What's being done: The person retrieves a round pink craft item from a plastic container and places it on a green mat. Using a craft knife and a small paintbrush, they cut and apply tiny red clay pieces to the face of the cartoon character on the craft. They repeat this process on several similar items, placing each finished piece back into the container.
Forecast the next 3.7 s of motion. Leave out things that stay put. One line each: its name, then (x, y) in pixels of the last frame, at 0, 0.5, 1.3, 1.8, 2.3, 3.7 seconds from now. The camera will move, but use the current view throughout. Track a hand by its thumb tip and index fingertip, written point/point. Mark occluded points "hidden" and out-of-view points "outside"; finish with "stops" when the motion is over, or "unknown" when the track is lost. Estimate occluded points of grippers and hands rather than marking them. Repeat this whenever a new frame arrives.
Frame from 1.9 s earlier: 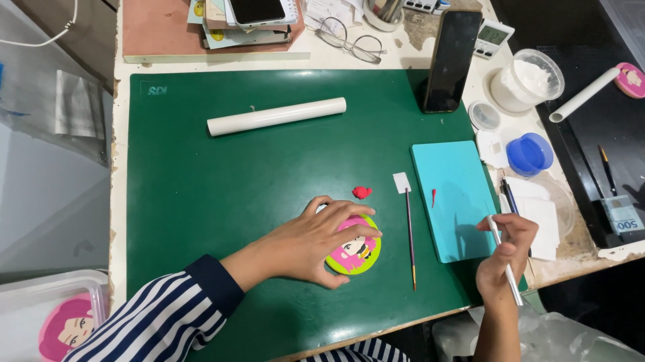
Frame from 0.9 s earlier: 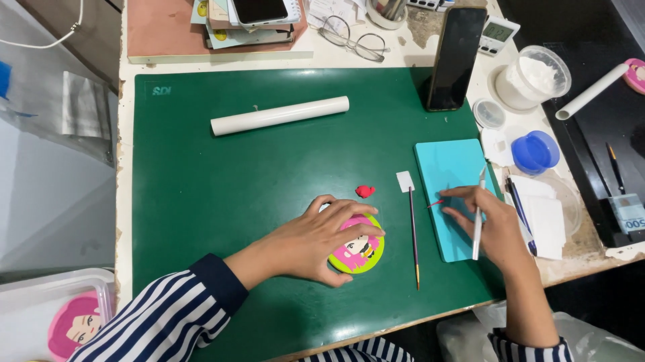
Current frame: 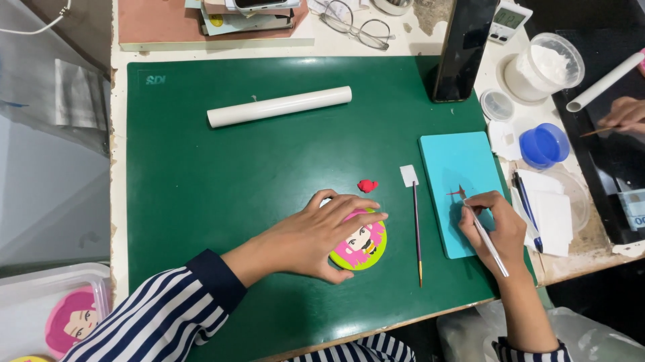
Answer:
silver craft knife: (484, 234) (479, 240) (478, 239) (463, 262) (406, 291) (407, 286)
left hand: (352, 278)/(382, 217) (353, 277)/(383, 218) (353, 278)/(383, 217) (360, 251)/(377, 221) (361, 246)/(360, 241) (364, 250)/(360, 241)
right hand: (466, 208)/(470, 203) (461, 217)/(466, 214) (458, 216)/(464, 215) (430, 235)/(434, 236) (380, 257)/(384, 262) (384, 250)/(390, 256)

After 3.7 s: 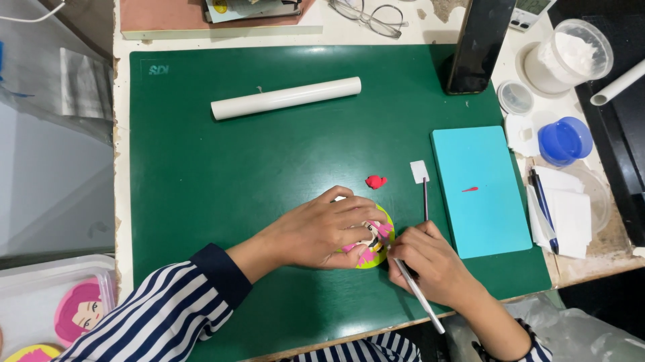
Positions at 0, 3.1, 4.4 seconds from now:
green-rimmed round cartoon face craft: (365, 236) outside hidden
yellow-rimmed round cartoon face craft: (35, 355) outside (380, 278)
silver craft knife: (413, 288) (460, 238) (446, 317)
thin purple paintbrush: (426, 215) (432, 211) (465, 319)
left hand: (369, 250)/(366, 240) outside (366, 314)/(402, 244)
right hand: (391, 250)/(396, 256) (435, 229)/(444, 228) (426, 299)/(429, 292)

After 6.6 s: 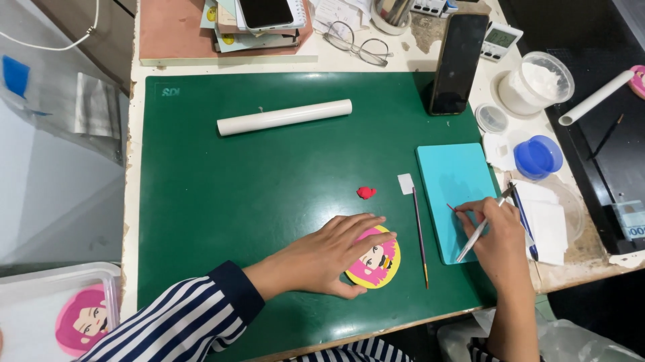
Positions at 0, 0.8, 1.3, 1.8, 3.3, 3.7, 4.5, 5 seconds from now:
yellow-rimmed round cartoon face craft: (371, 256) (372, 257) (373, 257) (372, 254) (374, 240) (373, 240) (371, 229) (370, 228)
silver craft knife: (483, 224) (468, 255) (480, 232) (468, 252) (485, 243) (457, 252) (451, 249) (451, 252)
left hand: (366, 294)/(392, 236) (367, 294)/(393, 236) (367, 294)/(393, 236) (363, 290)/(395, 237) (370, 273)/(387, 219) (369, 274)/(387, 220) (360, 265)/(386, 216) (350, 253)/(372, 211)
right hand: (462, 215)/(484, 225) (451, 236)/(464, 252) (458, 218)/(476, 228) (451, 230)/(466, 248) (469, 215)/(470, 208) (447, 229)/(456, 228) (443, 229)/(451, 225) (443, 231)/(447, 228)

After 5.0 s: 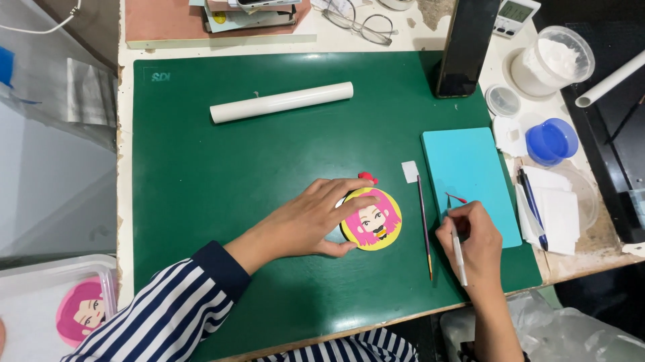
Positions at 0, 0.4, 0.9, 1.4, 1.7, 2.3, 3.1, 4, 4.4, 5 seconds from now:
silver craft knife: (456, 241) (461, 251) (479, 228) (463, 224) (414, 242) (413, 247) stops
left hand: (350, 244)/(374, 201) (351, 243)/(375, 202) (355, 248)/(374, 205) (356, 252)/(377, 204) (356, 252)/(381, 207) (365, 244)/(368, 229) (365, 240)/(373, 223) (366, 238)/(370, 226) stops
right hand: (448, 220)/(452, 217) (447, 225)/(451, 223) (463, 210)/(457, 198) (447, 209)/(443, 201) (387, 226)/(388, 224) (390, 225)/(387, 227) (393, 224)/(388, 227) (395, 226)/(386, 228) (398, 225)/(387, 227) (399, 226)/(390, 231)

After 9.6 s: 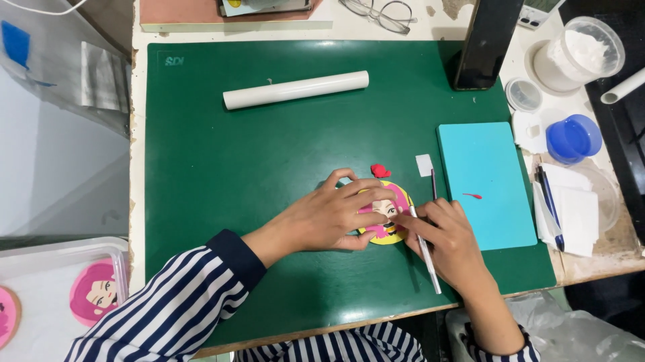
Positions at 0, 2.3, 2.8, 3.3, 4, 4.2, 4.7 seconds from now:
yellow-rimmed round cartoon face craft: (385, 212) (53, 332) (53, 330) (53, 330) hidden hidden hidden
all-pink round cartoon face craft: (7, 316) (7, 316) outside (146, 278) (380, 237) (389, 233) (387, 237)
silver craft knife: (424, 248) hidden hidden outside outside (642, 162) (473, 258)
thin purple paintbrush: (435, 192) hidden hidden outside outside outside (483, 249)
left hand: (375, 231)/(379, 219) (82, 342)/(32, 329) (30, 293)/outside unknown

